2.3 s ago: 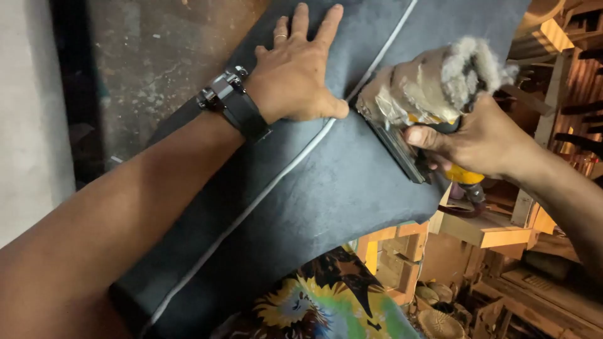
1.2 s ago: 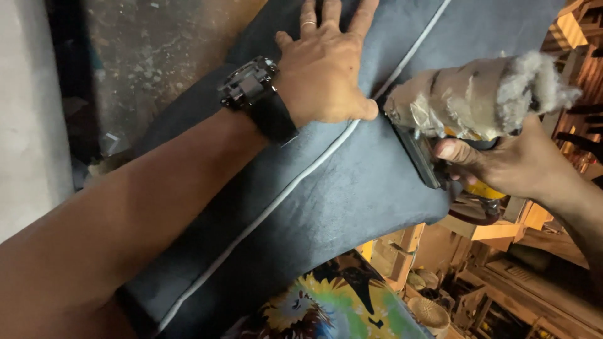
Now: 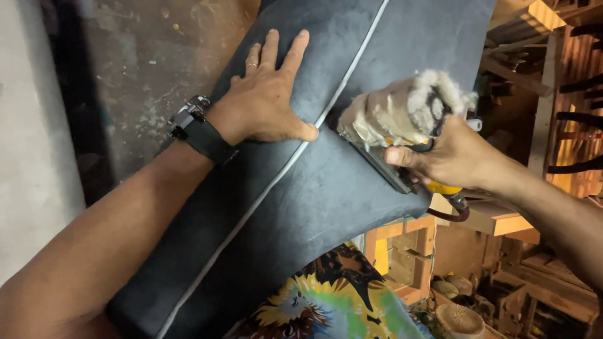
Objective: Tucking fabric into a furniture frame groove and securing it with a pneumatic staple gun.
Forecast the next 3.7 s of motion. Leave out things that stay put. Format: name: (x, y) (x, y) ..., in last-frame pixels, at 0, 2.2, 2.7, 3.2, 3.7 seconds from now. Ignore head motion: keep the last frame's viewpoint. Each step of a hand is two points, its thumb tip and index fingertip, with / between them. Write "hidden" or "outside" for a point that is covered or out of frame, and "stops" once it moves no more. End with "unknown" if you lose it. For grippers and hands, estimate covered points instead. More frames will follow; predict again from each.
screwdriver with black and orange handle: hidden outside (365, 177) (349, 176) (340, 178)
left hand: (311, 138)/(304, 32) (341, 137)/(322, 101) (272, 155)/(300, 109) (271, 152)/(295, 103) (268, 152)/(292, 102)
right hand: (385, 160)/(408, 168) outside (373, 192)/(370, 163) (364, 192)/(346, 162) (354, 196)/(334, 166)

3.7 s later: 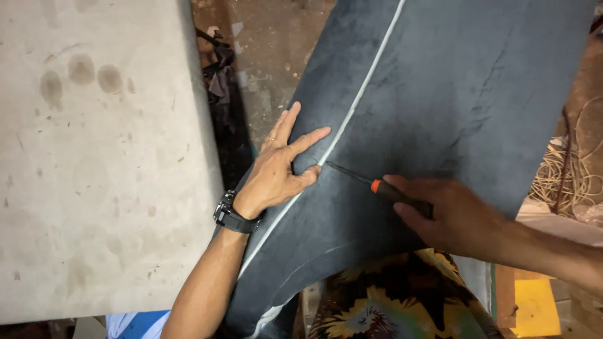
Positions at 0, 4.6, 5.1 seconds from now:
screwdriver with black and orange handle: (386, 190) (469, 2) (469, 2)
left hand: (314, 171)/(328, 131) (327, 150)/(332, 168) (85, 334)/outside

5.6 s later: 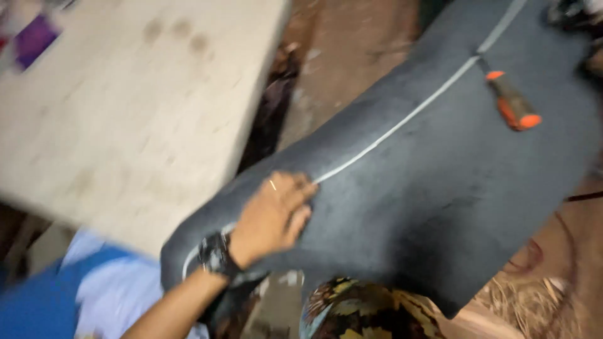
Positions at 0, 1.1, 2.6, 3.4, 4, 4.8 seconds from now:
yellow pneumatic staple gun wrapped in tape and padding: (575, 15) (395, 227) (389, 219) (388, 222) (374, 189) (357, 200)
left hand: (307, 210)/(316, 190) (316, 187)/(321, 177) (323, 186)/(304, 188) (321, 181)/(330, 168) (325, 189)/(332, 133) (318, 198)/(329, 135)
right hand: (534, 23)/outside (381, 231)/(396, 273) (371, 226)/(387, 264) (369, 232)/(389, 274) (354, 209)/(373, 231) (336, 216)/(353, 232)

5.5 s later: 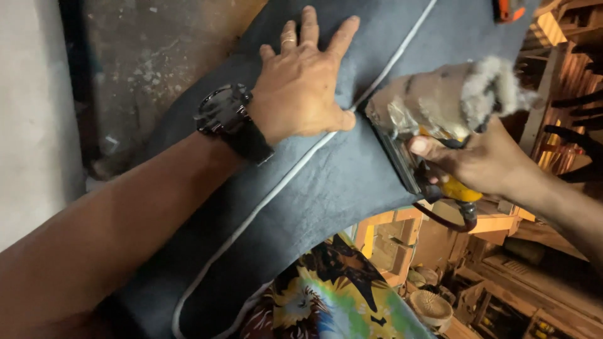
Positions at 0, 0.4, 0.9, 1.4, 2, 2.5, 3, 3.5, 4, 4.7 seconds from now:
yellow pneumatic staple gun wrapped in tape and padding: (438, 121) (446, 119) (427, 124) (433, 129) (433, 134) (417, 138) (442, 142) (409, 144) (497, 118) hidden
screwdriver with black and orange handle: (509, 9) (509, 9) (509, 9) (509, 9) (509, 9) (509, 9) (509, 9) (509, 9) (509, 9) outside
left hand: (349, 124)/(352, 18) (339, 124)/(345, 20) (342, 126)/(343, 20) (332, 131)/(337, 25) (329, 132)/(335, 28) (331, 136)/(333, 26) (317, 143)/(322, 33) (321, 143)/(324, 33) (317, 148)/(322, 37) (328, 157)/(324, 124)
right hand: (410, 149)/(415, 135) (423, 141)/(443, 171) (398, 158)/(396, 140) (409, 152)/(426, 175) (409, 159)/(409, 169) (393, 161)/(404, 178) (423, 169)/(432, 188) (386, 171)/(412, 195) (478, 131)/(475, 102) outside

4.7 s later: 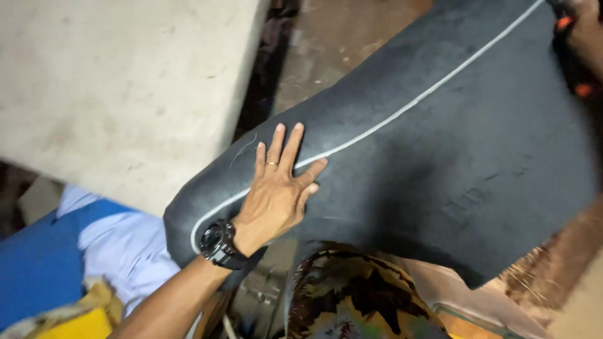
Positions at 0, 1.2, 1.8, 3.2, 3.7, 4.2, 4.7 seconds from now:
screwdriver with black and orange handle: (569, 45) (355, 232) (362, 230) hidden (372, 208) (363, 210) (360, 229)
left hand: (316, 185)/(325, 163) (300, 184)/(313, 176) (322, 156)/(331, 144) (322, 164)/(322, 105) (312, 177)/(325, 109) (313, 175)/(330, 106) (317, 167)/(336, 110)
right hand: outside/(567, 20) (351, 243)/(357, 211) (362, 240)/(360, 214) unknown

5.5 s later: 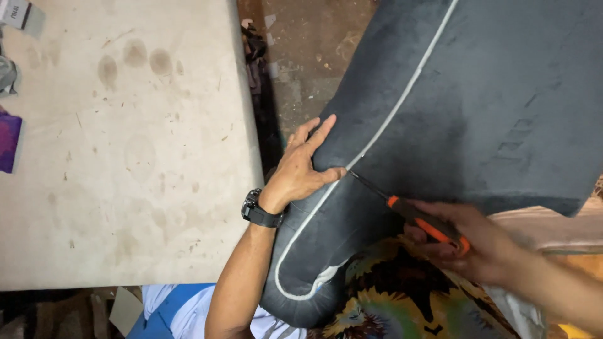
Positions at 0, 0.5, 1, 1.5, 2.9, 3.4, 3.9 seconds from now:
screwdriver with black and orange handle: (411, 213) (405, 223) (389, 212) (378, 204) (388, 202) (394, 215) (391, 213)
left hand: (342, 173)/(335, 118) (352, 181)/(333, 117) (350, 183)/(329, 119) (348, 187)/(326, 122) (334, 175)/(327, 124) (338, 183)/(328, 123) (335, 180)/(323, 122)
right hand: (416, 206)/(404, 216) (417, 218)/(392, 215) unknown

